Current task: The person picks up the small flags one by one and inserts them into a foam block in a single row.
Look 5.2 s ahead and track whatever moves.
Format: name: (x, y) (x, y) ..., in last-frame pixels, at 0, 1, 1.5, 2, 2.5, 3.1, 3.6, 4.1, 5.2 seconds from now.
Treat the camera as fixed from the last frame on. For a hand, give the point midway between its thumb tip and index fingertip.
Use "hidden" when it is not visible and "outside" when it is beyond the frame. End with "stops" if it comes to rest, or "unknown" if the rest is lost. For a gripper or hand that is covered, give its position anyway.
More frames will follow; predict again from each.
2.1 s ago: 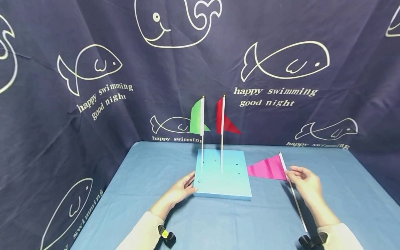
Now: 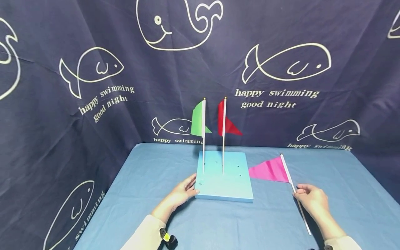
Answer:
pink flag on a white stick: (284, 176) (282, 173) (286, 169) (290, 158) (282, 150) (269, 140) (259, 136) (253, 130) (246, 130)
right hand: (302, 191) (303, 190) (302, 186) (298, 178) (287, 167) (273, 156) (264, 151) (256, 145) (250, 144)

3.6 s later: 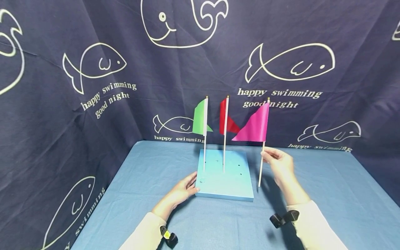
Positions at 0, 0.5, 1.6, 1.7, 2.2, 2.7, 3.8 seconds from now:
pink flag on a white stick: (261, 135) (255, 130) (248, 129) (248, 130) (246, 130) (245, 130) (241, 130)
right hand: (266, 150) (258, 145) (252, 144) (251, 144) (250, 145) (249, 144) (246, 148)

